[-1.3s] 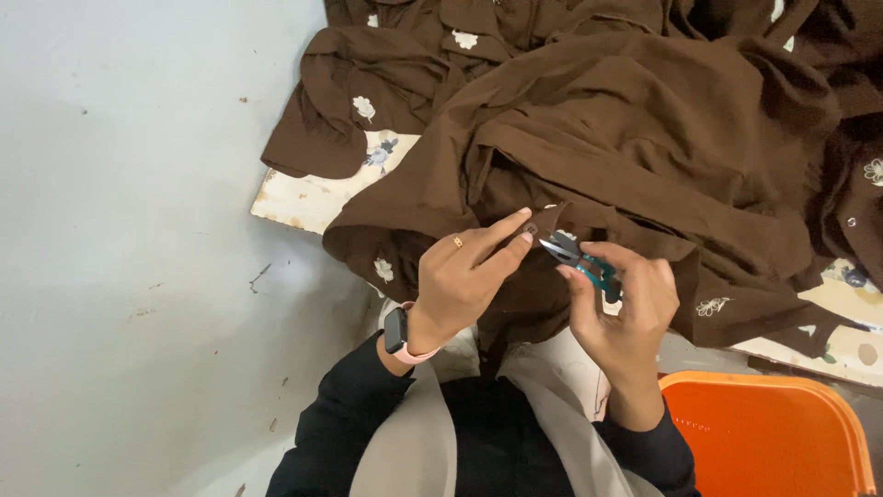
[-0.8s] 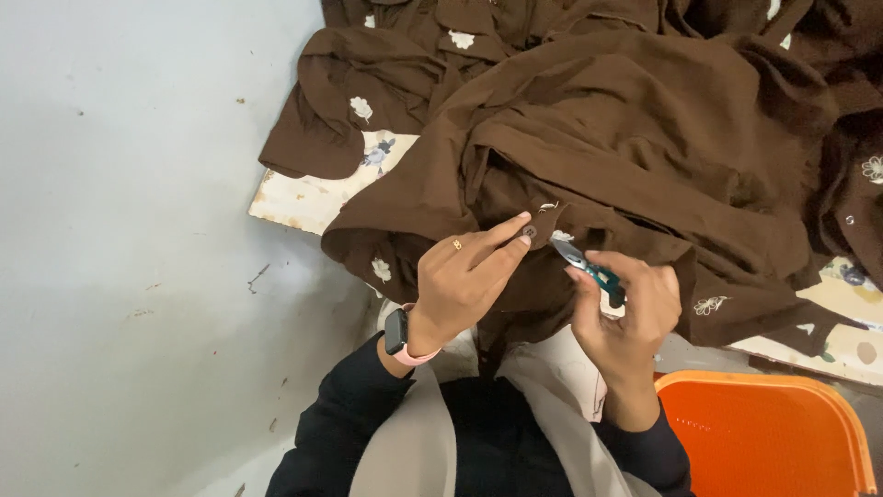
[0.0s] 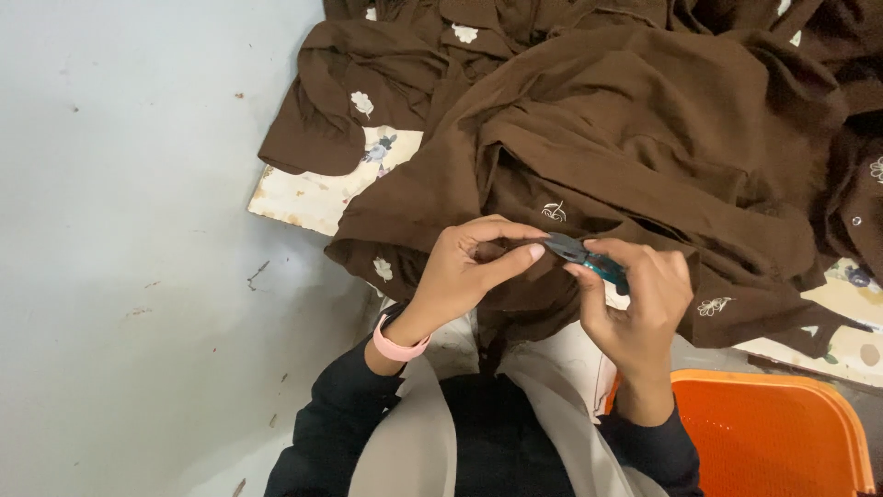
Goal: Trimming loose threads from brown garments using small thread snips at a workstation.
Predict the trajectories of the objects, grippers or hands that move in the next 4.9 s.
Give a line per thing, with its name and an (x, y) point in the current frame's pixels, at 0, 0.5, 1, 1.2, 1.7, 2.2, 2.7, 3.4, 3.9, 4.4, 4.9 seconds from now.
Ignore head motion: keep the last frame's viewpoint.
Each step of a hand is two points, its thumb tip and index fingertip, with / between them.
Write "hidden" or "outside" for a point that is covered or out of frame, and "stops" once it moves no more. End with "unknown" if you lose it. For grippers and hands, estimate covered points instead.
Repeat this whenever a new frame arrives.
teal and black thread snips: (586, 260) (593, 265) (585, 269) (577, 273) (602, 276) (734, 328) (700, 339) (697, 327) (746, 249) (797, 236) (709, 223)
brown embroidered shirt: (596, 168) (594, 169) (595, 170) (598, 171) (605, 187) (609, 210) (593, 201) (586, 186) (607, 183) (609, 180) (611, 200)
left hand: (541, 257)/(544, 237) (534, 256)/(540, 242) (533, 250)/(540, 227) (534, 249)/(541, 223) (542, 281)/(550, 239) (369, 262)/(415, 244) (396, 283)/(408, 283) (441, 292)/(436, 302) (511, 262)/(515, 230) (478, 249)/(482, 257) (516, 269)/(502, 264)
right hand: (569, 257)/(592, 247) (579, 259)/(597, 250) (575, 268)/(594, 258) (571, 273)/(587, 261) (579, 268)/(593, 254) (728, 304)/(715, 303) (688, 326)/(678, 318) (690, 320)/(691, 309) (727, 217)/(737, 229) (769, 202)/(785, 217) (700, 217)/(717, 205)

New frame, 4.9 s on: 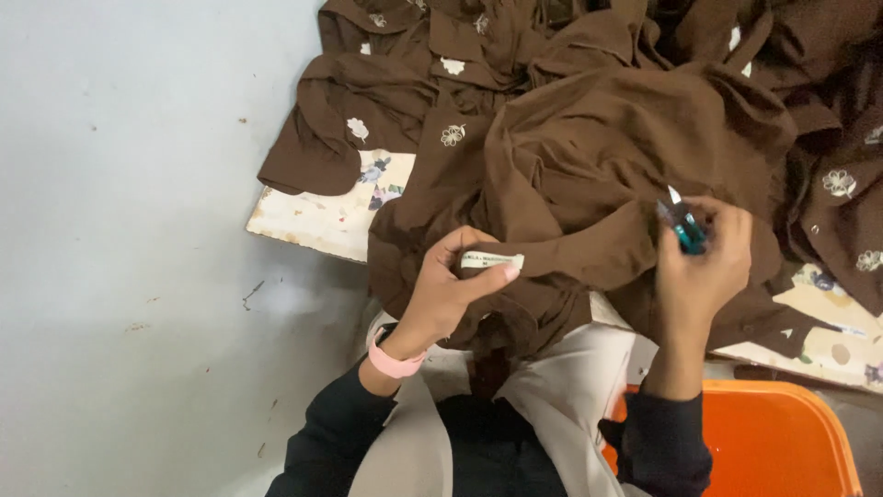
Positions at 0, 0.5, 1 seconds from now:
teal and black thread snips: (684, 224) (580, 276) (569, 269)
left hand: (513, 267)/(500, 263) (530, 273)/(496, 269) (532, 275)/(505, 266)
right hand: (677, 218)/(690, 207) (555, 275)/(572, 264) (564, 267)/(568, 262)

